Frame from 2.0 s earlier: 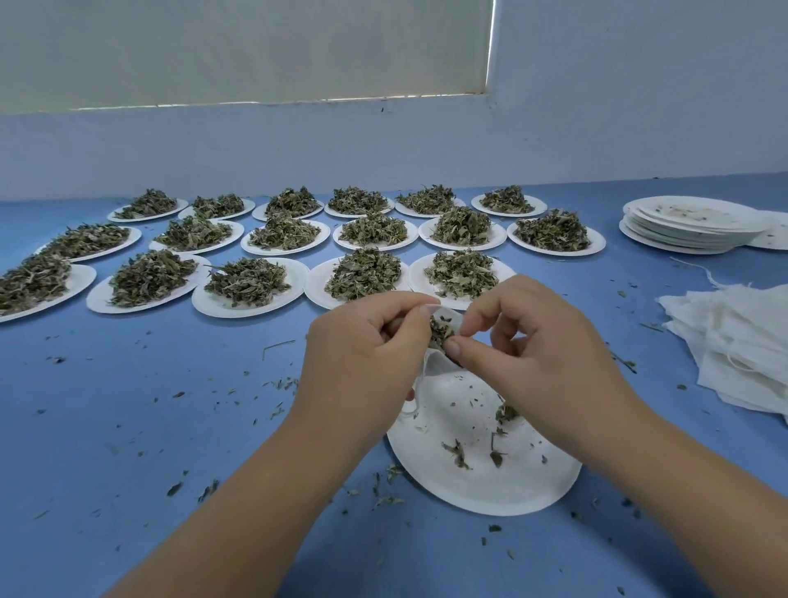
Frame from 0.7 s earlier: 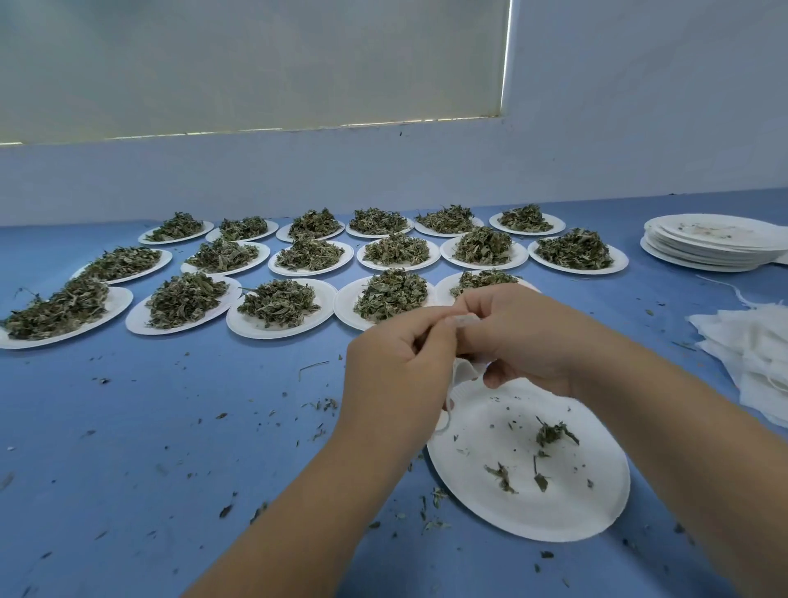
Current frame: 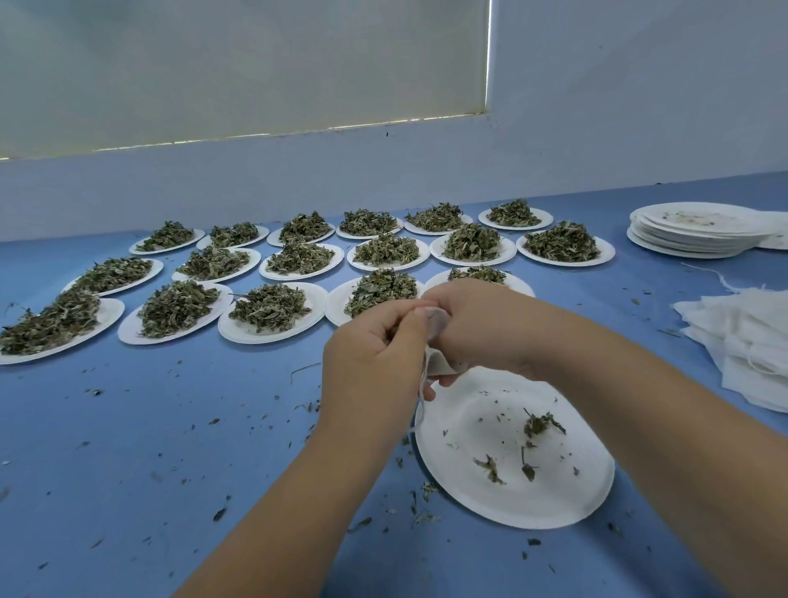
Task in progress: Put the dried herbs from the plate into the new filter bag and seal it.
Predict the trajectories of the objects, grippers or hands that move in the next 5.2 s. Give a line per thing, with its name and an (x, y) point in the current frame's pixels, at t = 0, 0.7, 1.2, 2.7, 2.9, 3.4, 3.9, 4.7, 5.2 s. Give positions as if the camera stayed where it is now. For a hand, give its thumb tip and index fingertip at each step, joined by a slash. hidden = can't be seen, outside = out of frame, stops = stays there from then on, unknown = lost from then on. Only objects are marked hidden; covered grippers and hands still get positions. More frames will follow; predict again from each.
white drawstring filter bag: (435, 351) (442, 346) (457, 352) (454, 353) (454, 353) (454, 353) (476, 371) (461, 367) (464, 372)
small pinch of dried herbs: (537, 430) (537, 430) (537, 430) (517, 474) (506, 467) (499, 456) (492, 358) (472, 362) hidden
left hand: (423, 311)/(453, 314) (415, 308)/(441, 309) (426, 314)/(453, 316) (425, 315)/(450, 316) (427, 315)/(450, 316) (426, 314)/(450, 316) (457, 327)/(481, 330) (440, 316)/(471, 320) (450, 322)/(483, 323)
right hand: (438, 349)/(409, 353) (496, 333)/(501, 357) (512, 383)/(520, 404) (520, 481)/(466, 476) (507, 461)/(464, 473) (488, 453)/(473, 467) (494, 357)/(485, 352) (489, 367)/(463, 347) (456, 412)/(447, 406)

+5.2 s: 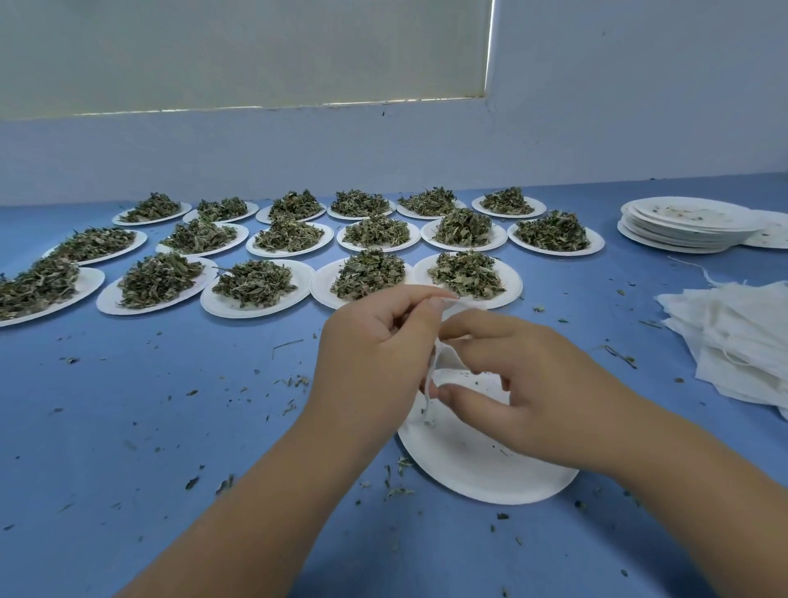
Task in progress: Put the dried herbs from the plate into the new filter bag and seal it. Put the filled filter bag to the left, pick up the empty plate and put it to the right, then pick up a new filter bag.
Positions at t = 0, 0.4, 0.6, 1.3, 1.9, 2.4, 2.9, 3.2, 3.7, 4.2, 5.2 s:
white drawstring filter bag: (443, 349) (460, 359) (485, 354) (582, 315) hidden hidden outside outside outside hidden hidden
left hand: (432, 299)/(464, 300) (439, 301)/(469, 307) (444, 309)/(474, 315) (429, 304)/(446, 295) (342, 374)/(293, 273) outside outside outside outside outside (423, 353)/(417, 336)
right hand: (433, 388)/(425, 382) (427, 385)/(419, 383) (430, 383)/(420, 382) (456, 338)/(466, 347) (303, 288)/(315, 302) outside outside outside outside outside (539, 355)/(568, 366)

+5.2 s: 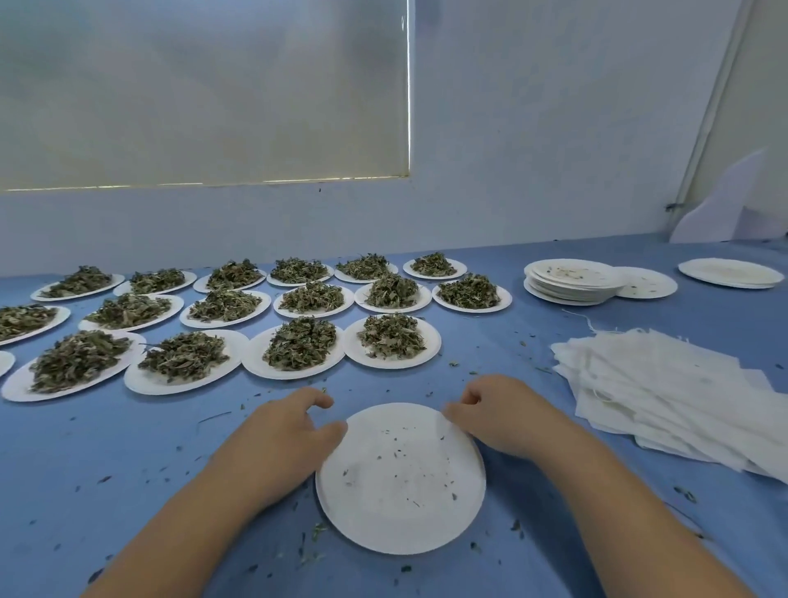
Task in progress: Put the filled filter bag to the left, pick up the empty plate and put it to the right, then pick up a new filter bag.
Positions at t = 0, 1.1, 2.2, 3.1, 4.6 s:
nearly empty white paper plate: (400, 476) (523, 325) (573, 268) stops
white drawstring filter bag: hidden hidden hidden (674, 387) (313, 401)
left hand: (342, 416)/(338, 400) (438, 334)/(440, 336) (434, 355)/(444, 357) (457, 374)/(475, 379) (260, 369)/(261, 405)
right hand: (448, 408)/(472, 416) (572, 312)/(571, 318) (612, 278)/(613, 277) (639, 343)/(640, 360) (403, 329)/(400, 337)

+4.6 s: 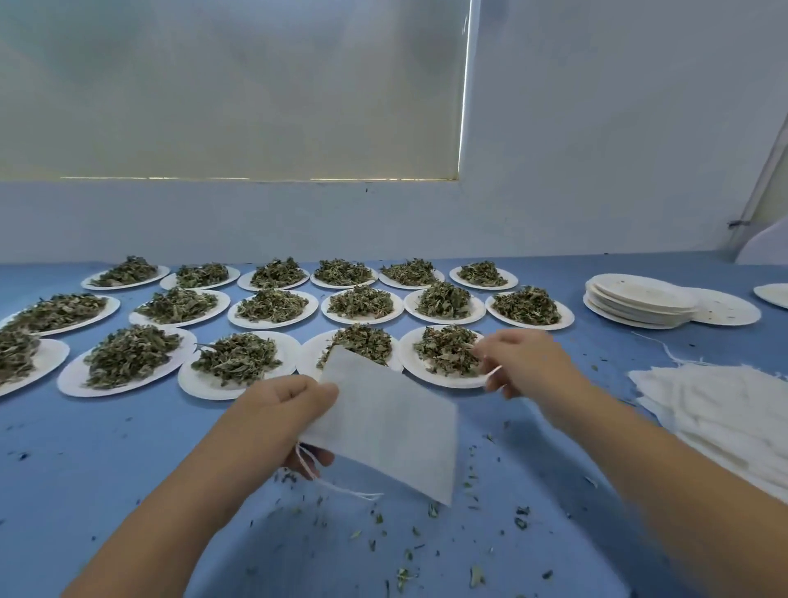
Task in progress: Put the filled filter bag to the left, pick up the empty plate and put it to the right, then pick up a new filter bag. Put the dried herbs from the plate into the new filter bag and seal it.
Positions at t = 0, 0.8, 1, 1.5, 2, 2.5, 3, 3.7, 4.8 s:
white drawstring filter bag: (384, 423) (382, 466) (374, 459) (342, 436) (301, 398) (343, 376) (400, 389) (405, 392) (391, 411)
white paper plate of dried herbs: (448, 356) (449, 355) (450, 354) (480, 380) (469, 512) (464, 521) stops
left hand: (336, 386)/(336, 426) (345, 428)/(341, 457) (327, 423)/(334, 443) (296, 408)/(298, 416) (255, 364)/(269, 388) (328, 354)/(328, 387) (413, 411)/(399, 439) (409, 409)/(400, 424) (367, 408)/(375, 403)
right hand: (476, 347)/(473, 356) (498, 359)/(507, 357) (504, 359)/(505, 359) (532, 373)/(534, 375) (497, 439)/(497, 442) (456, 377)/(450, 381) (406, 391)/(398, 395) (414, 410)/(408, 398) (426, 427)/(411, 393)

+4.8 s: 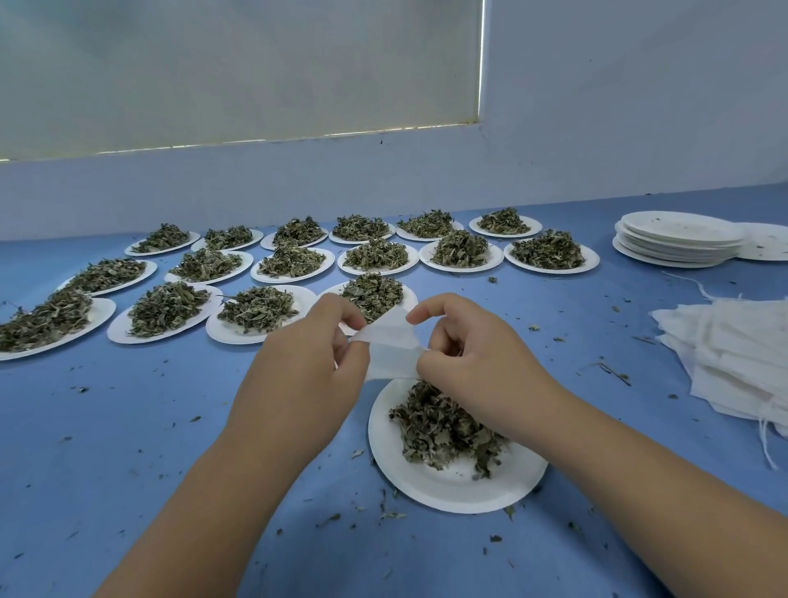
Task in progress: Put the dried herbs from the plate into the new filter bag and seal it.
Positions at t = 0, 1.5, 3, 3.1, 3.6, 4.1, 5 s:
white drawstring filter bag: (390, 345) (385, 367) (401, 371) (401, 370) (405, 371) (390, 364) (388, 357)
clump of dried herbs: hidden (439, 410) (427, 373) (420, 371) (431, 378) (402, 355) (382, 355)
left hand: (361, 338)/(366, 332) (358, 351)/(363, 369) (400, 362)/(405, 374) (395, 363)/(402, 374) (398, 364)/(408, 373) (373, 335)/(379, 346) (375, 332)/(387, 339)
right hand: (419, 356)/(403, 324) (406, 416)/(400, 396) (406, 387)/(404, 367) (412, 386)/(405, 364) (408, 382)/(405, 382) (403, 386)/(411, 320) (394, 380)/(382, 383)

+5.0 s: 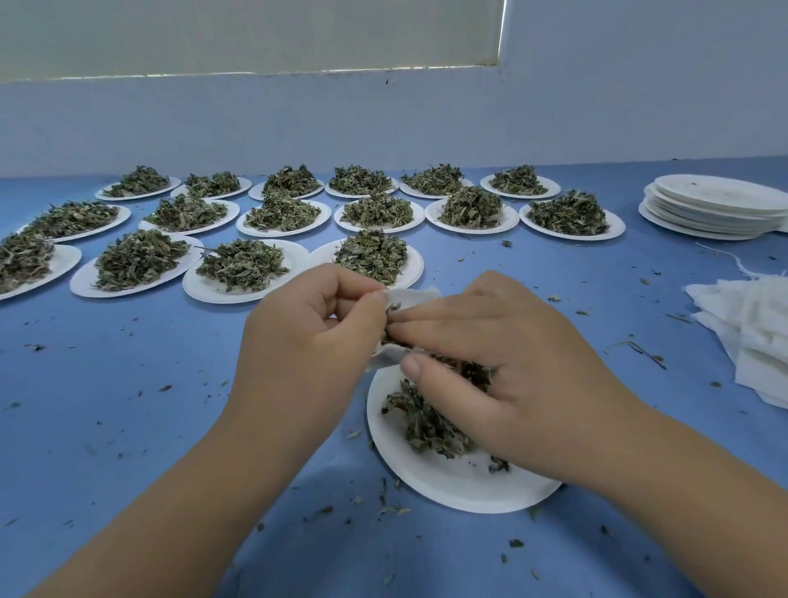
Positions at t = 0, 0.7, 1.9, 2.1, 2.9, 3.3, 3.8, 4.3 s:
white drawstring filter bag: (396, 327) (377, 310) (386, 314) (403, 329) (416, 340) (380, 327) (415, 344) (416, 348)
clump of dried herbs: (389, 323) (367, 308) (371, 318) (388, 333) hidden hidden hidden hidden
clump of dried herbs: hidden (438, 401) (469, 336) (459, 322) (431, 362) (393, 320) (419, 344) (406, 354)
left hand: (381, 295)/(396, 305) (344, 272)/(360, 279) (351, 287)/(368, 297) (376, 301)/(388, 317) (410, 322)/(419, 332) (354, 283)/(367, 297) (401, 311)/(411, 322) (393, 307)/(409, 313)
right hand: (403, 355)/(387, 357) (401, 428)/(397, 371) (453, 334)/(433, 322) (443, 325)/(429, 311) (423, 349)/(414, 350) (404, 379)/(431, 305) (426, 342)/(417, 339) (465, 363)/(391, 361)

